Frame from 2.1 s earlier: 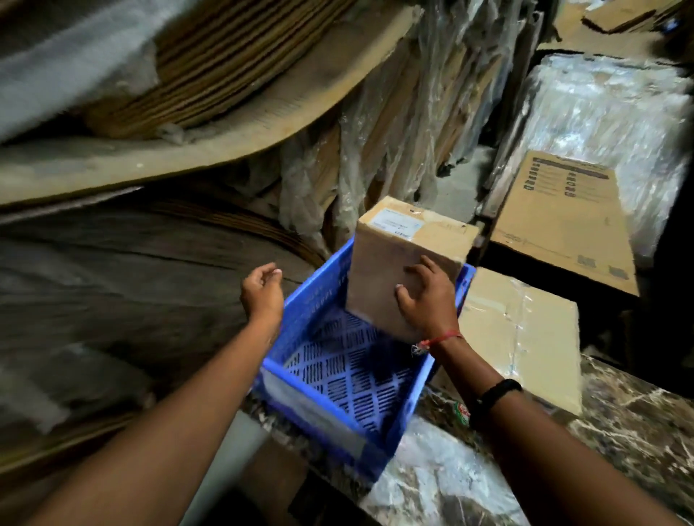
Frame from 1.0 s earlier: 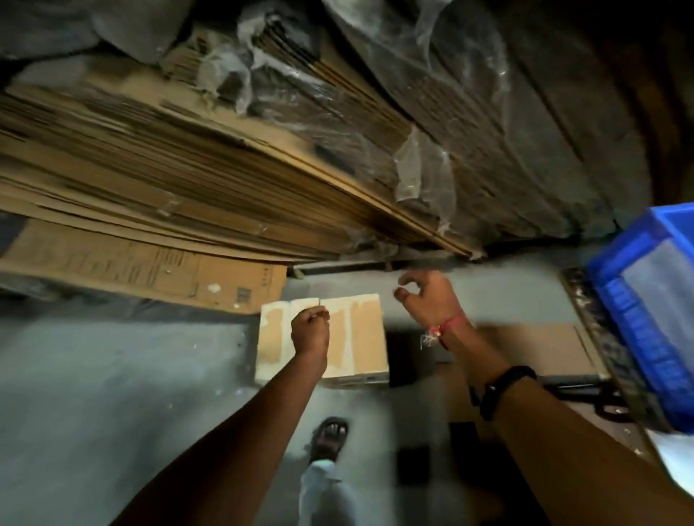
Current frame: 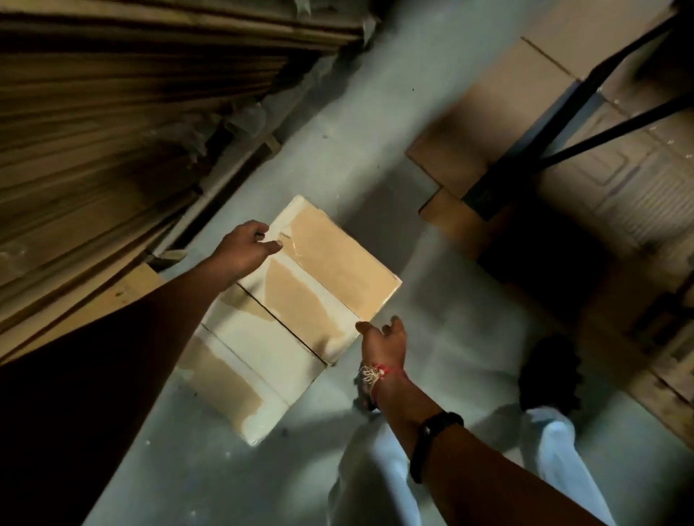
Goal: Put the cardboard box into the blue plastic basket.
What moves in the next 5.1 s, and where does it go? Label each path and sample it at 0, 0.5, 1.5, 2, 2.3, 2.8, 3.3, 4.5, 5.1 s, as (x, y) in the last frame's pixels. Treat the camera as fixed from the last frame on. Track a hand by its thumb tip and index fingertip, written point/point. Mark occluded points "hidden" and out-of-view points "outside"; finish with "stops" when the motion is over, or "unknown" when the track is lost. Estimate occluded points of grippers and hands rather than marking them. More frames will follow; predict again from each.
torn brown cardboard box with barcode label: (320, 278) (321, 279) (377, 261) outside hidden hidden hidden hidden hidden
left hand: (282, 244)/(269, 232) (292, 251)/(279, 236) (325, 219)/(265, 199) unknown
right hand: (356, 325)/(391, 316) (346, 311)/(371, 316) (481, 285)/(481, 277) unknown

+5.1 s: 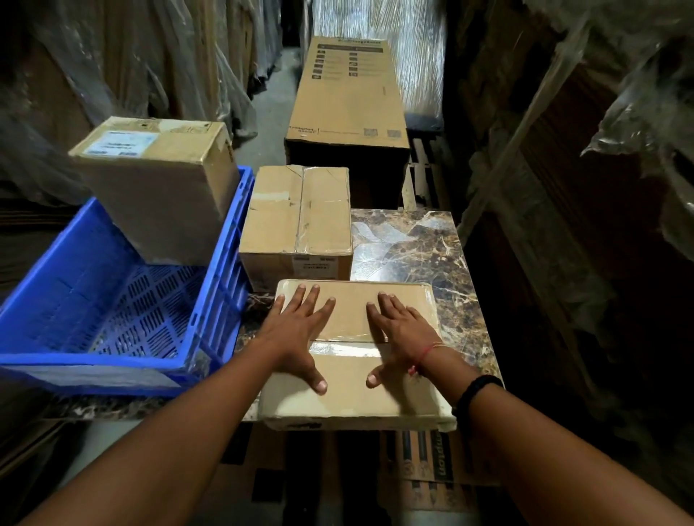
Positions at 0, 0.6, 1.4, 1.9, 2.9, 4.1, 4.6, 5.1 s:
torn brown cardboard box with barcode label: (356, 354) (356, 357) (358, 361) (363, 361) (364, 330) stops
left hand: (327, 387)/(333, 294) (300, 402)/(309, 309) (302, 439)/(264, 342) (303, 396)/(275, 362) (314, 279)/(276, 294) (329, 308)/(336, 300) (327, 309)/(336, 303) (331, 305)/(338, 297)
right hand: (369, 373)/(368, 296) (394, 398)/(403, 313) (418, 445)/(454, 353) (429, 402)/(440, 385) (427, 282)/(451, 300) (352, 313)/(362, 317) (344, 311)/(363, 321) (345, 311)/(360, 317)

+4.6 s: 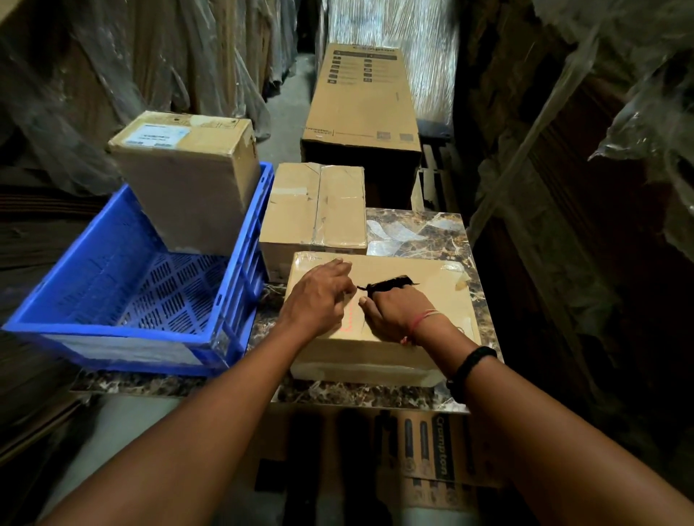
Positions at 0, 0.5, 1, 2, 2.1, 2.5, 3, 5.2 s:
torn brown cardboard box with barcode label: (375, 319) (375, 318) (375, 319) (382, 318) (388, 316) (396, 289) (386, 293) (56, 104)
left hand: (344, 295)/(352, 289) (349, 291)/(355, 284) (349, 291)/(354, 285) (337, 310)/(317, 273) (337, 315)/(319, 273) (329, 292)/(315, 277) (299, 273)/(328, 310) outside
right hand: (361, 296)/(377, 307) (361, 297)/(374, 305) (379, 300)/(379, 300) (458, 321)/(447, 326) (462, 319)/(457, 319) (404, 268)/(457, 236) (308, 288)/(344, 247) outside/(152, 20)

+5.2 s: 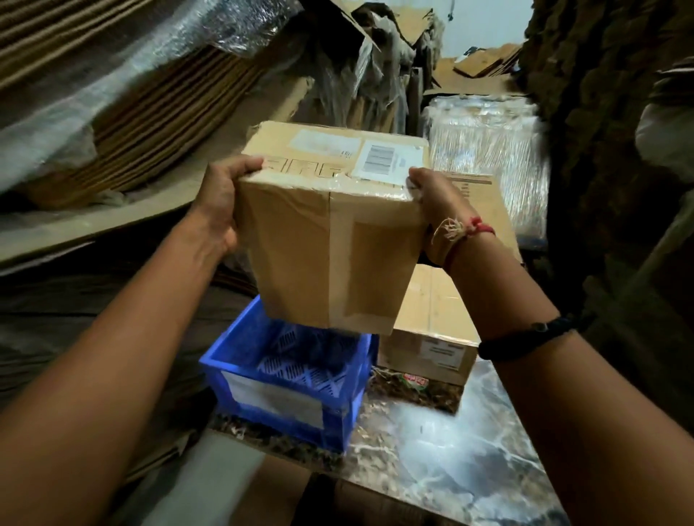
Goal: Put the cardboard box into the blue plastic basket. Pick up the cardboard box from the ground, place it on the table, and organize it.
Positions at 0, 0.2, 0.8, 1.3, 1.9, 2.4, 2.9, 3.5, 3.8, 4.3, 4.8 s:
torn brown cardboard box with barcode label: (334, 226) (318, 236) (324, 295) (330, 310) (336, 312) (332, 312) (336, 307) (319, 302) (318, 292) (318, 292) hidden
left hand: (265, 161)/(286, 167) (240, 177)/(260, 180) (259, 245)/(272, 248) (272, 263)/(284, 264) (283, 274)/(294, 275) (280, 270)/(292, 273) (276, 264)/(274, 261) (254, 287)/(240, 273) (198, 381)/(176, 367) outside outside
right hand: (399, 171)/(392, 184) (358, 185)/(354, 199) (341, 252)/(335, 259) (346, 267)/(344, 279) (355, 276)/(353, 285) (352, 275)/(347, 285) (346, 261)/(376, 267) (341, 305)/(341, 265) (311, 361)/(297, 316) outside outside

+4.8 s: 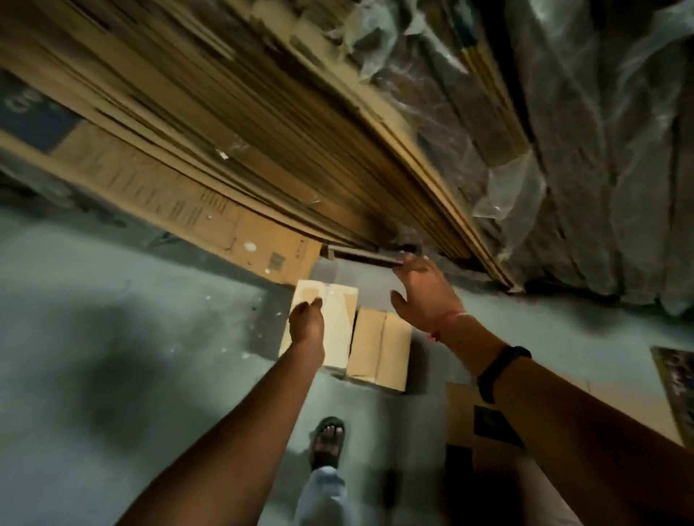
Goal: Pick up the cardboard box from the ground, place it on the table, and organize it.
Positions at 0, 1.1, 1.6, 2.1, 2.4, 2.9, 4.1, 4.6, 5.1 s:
PICO cardboard box with wide white tape: (327, 323) (320, 328) (324, 329) (344, 294) (373, 286) (478, 300) outside outside outside
left hand: (323, 295)/(322, 302) (309, 343)/(309, 365) unknown
right hand: (392, 292)/(394, 267) (317, 294)/(320, 281) (315, 292)/(322, 282) (343, 254)/(356, 235) (391, 244)/(409, 234) (554, 282)/(577, 291) outside outside outside

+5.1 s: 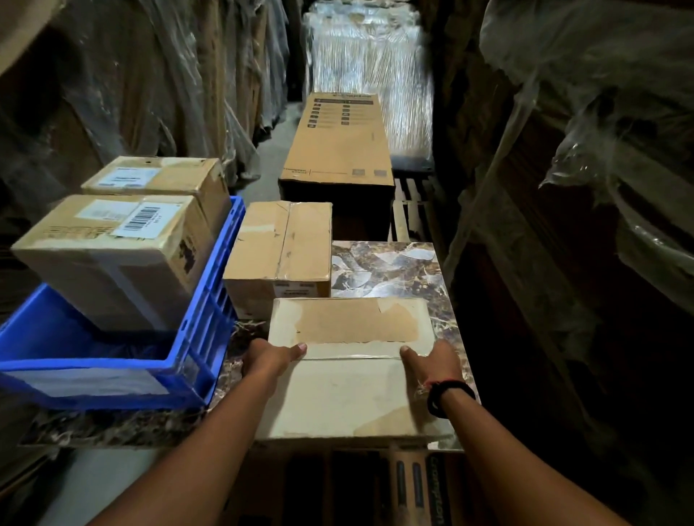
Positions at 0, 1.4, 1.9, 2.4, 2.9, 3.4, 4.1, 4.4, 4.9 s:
PICO cardboard box with wide white tape: (351, 369) (344, 369) (345, 369) (344, 369) (343, 370) (346, 371) (345, 354) stops
left hand: (305, 346)/(270, 350) (325, 385)/(326, 309) (312, 396)/(328, 316) (285, 403)/(301, 318) (277, 415)/(286, 327) (282, 440)/(274, 388) (278, 310)/(248, 351) (286, 301)/(255, 333) (334, 359)/(333, 302)
right hand: (401, 346)/(423, 351) (361, 381)/(369, 314) (364, 388)/(366, 325) (391, 396)/(389, 329) (402, 397)/(396, 338) (406, 448)/(416, 401) (417, 319)/(425, 356) (413, 303)/(433, 335) (340, 366)/(354, 302)

